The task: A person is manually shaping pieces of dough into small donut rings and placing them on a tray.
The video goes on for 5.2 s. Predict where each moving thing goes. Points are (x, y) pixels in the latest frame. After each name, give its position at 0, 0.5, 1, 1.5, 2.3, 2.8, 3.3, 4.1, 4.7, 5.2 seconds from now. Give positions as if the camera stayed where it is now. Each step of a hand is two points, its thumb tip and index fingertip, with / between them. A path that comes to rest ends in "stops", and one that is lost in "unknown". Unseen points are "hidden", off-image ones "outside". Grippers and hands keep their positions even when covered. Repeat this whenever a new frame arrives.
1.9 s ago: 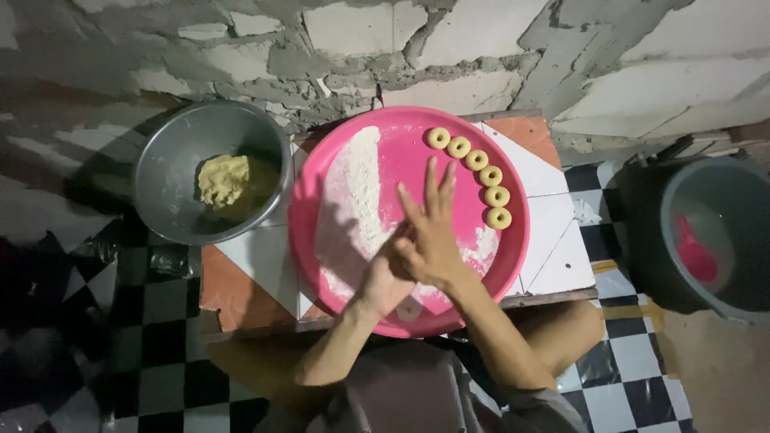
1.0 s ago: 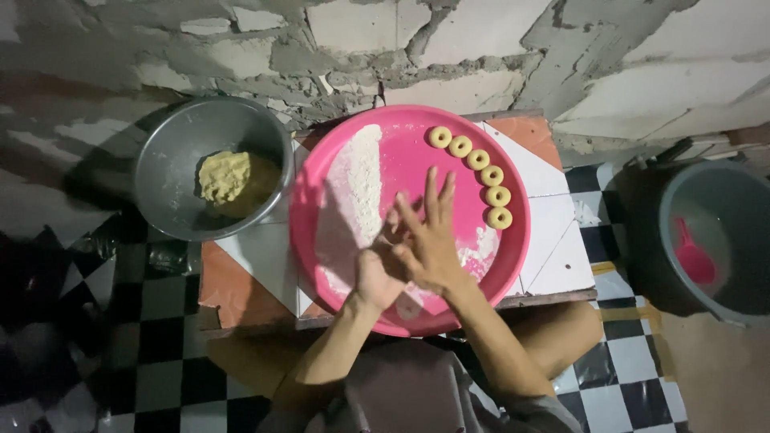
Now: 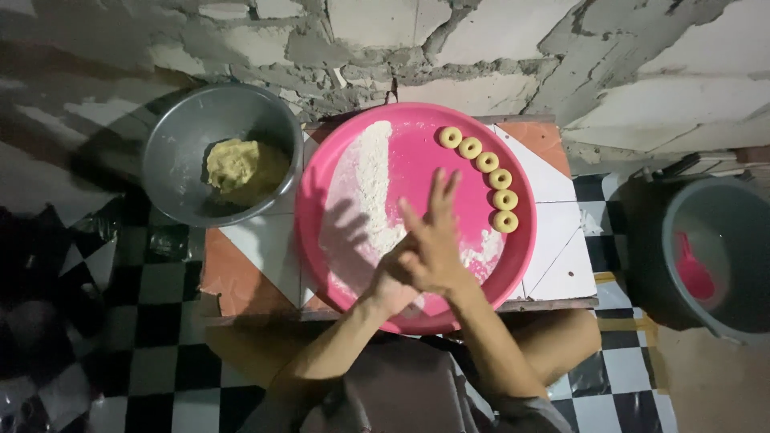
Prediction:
left hand: (414, 208)/(447, 195) (379, 214)/(414, 202) (375, 293)/(391, 226) (404, 326)/(393, 281) (373, 183)/(413, 153) (362, 185)/(399, 161) (359, 174)/(403, 157) (386, 215)/(425, 190) (406, 236)/(407, 214) (350, 193)/(396, 157)
right hand: (404, 249)/(402, 192) (375, 254)/(374, 197) (346, 296)/(346, 235) (427, 242)/(429, 238) (399, 229)/(389, 166) (408, 212)/(408, 166) (387, 243)/(405, 215) (401, 246)/(394, 200) (393, 278)/(377, 217) (402, 210)/(416, 171)

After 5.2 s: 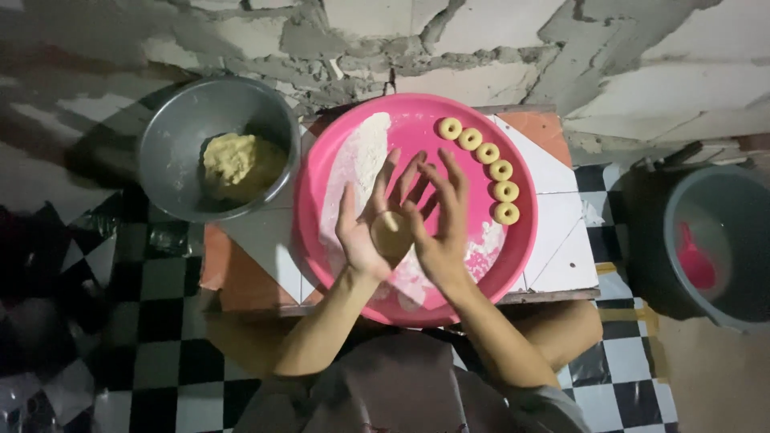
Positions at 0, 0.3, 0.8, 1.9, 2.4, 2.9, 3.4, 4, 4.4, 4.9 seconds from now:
small round piece of yellow dough: (391, 232) (385, 229) (425, 221) (410, 226) (413, 229) (411, 229) (412, 230) (408, 227) (408, 232) (402, 226)
left hand: (349, 188)/(395, 152) (349, 184)/(403, 156) (431, 270)/(428, 196) (433, 234)/(426, 208) (434, 232)/(430, 210) (437, 230)/(426, 212) (436, 235)/(427, 213) (435, 234)/(422, 210) (436, 237)/(426, 214) (430, 223)/(418, 209)
right hand: (400, 205)/(415, 165) (382, 246)/(398, 211) (419, 223)/(424, 216) (400, 230)/(417, 203) (402, 237)/(420, 196) (403, 230)/(417, 202) (400, 233)/(415, 200) stops

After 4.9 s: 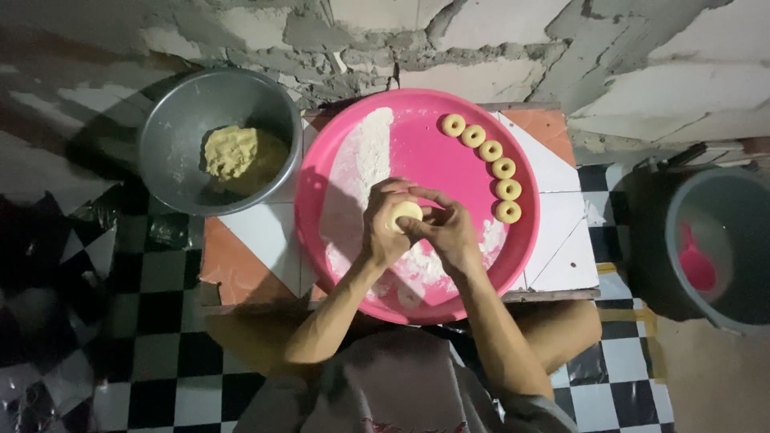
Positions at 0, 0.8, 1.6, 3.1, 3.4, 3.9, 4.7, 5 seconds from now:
left hand: (433, 214)/(422, 199) (440, 229)/(429, 205) (437, 235)/(431, 212) (437, 227)/(422, 209) (434, 220)/(427, 206) (438, 230)/(426, 213) (437, 223)/(428, 209) (434, 219)/(427, 207)

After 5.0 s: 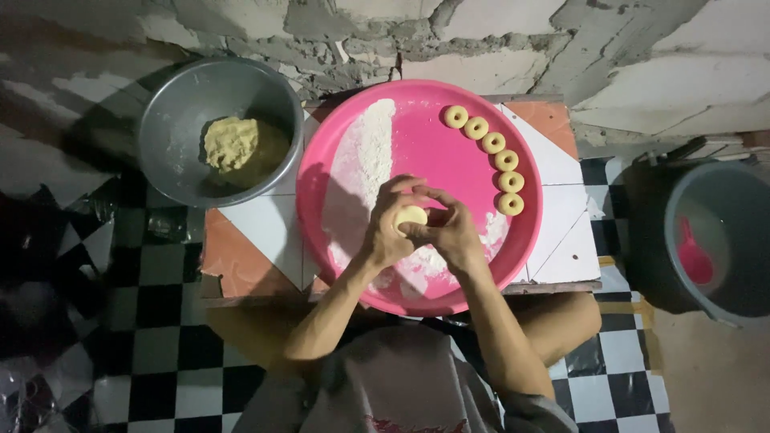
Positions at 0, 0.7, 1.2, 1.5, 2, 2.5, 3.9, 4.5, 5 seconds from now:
right hand: (399, 230)/(416, 188) (401, 232)/(412, 193) (396, 227)/(410, 190) (400, 220)/(415, 188) (409, 224)/(424, 177) (397, 229)/(421, 178) (402, 228)/(424, 172) (404, 227)/(424, 178) (404, 213)/(421, 179)

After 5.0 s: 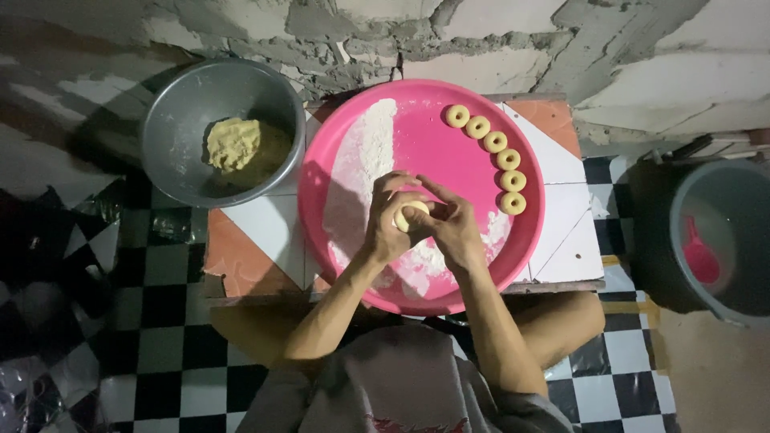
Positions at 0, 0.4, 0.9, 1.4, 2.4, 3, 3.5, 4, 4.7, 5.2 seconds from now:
small round piece of yellow dough: (411, 215) (415, 217) (414, 216) (410, 220) (408, 224) (420, 217) (400, 221) (390, 225) (385, 236) (385, 237)
left hand: (440, 214)/(429, 198) (439, 223)/(435, 202) (437, 219)/(432, 205) (433, 214)/(427, 204) (435, 226)/(429, 208) (372, 195)/(405, 171) (355, 184)/(401, 165) (339, 188)/(393, 163) (334, 192)/(390, 164) (331, 193)/(390, 163)
right hand: (405, 209)/(421, 176) (407, 209)/(423, 172) (404, 230)/(416, 180) (397, 230)/(417, 182) (403, 216)/(410, 190) (409, 229)/(423, 182) (395, 230)/(400, 192) (387, 278)/(382, 235) (389, 259)/(383, 226) (379, 274)/(369, 241)

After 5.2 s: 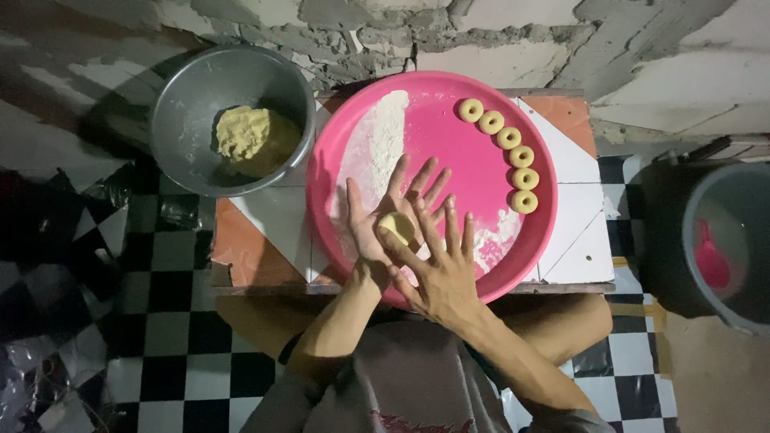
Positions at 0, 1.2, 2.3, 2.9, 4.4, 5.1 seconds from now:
small round piece of yellow dough: (396, 230) (389, 228) (398, 233) (402, 234) (417, 244) (416, 243)
left hand: (342, 184)/(404, 155) (338, 183)/(420, 158) (379, 200)/(450, 179) (385, 222)/(456, 180) (428, 257)/(468, 199) (419, 257)/(450, 177)
right hand: (389, 267)/(379, 234) (402, 261)/(396, 237) (425, 267)/(410, 249) (430, 266)/(416, 250) (429, 281)/(423, 278) (436, 271)/(425, 261)

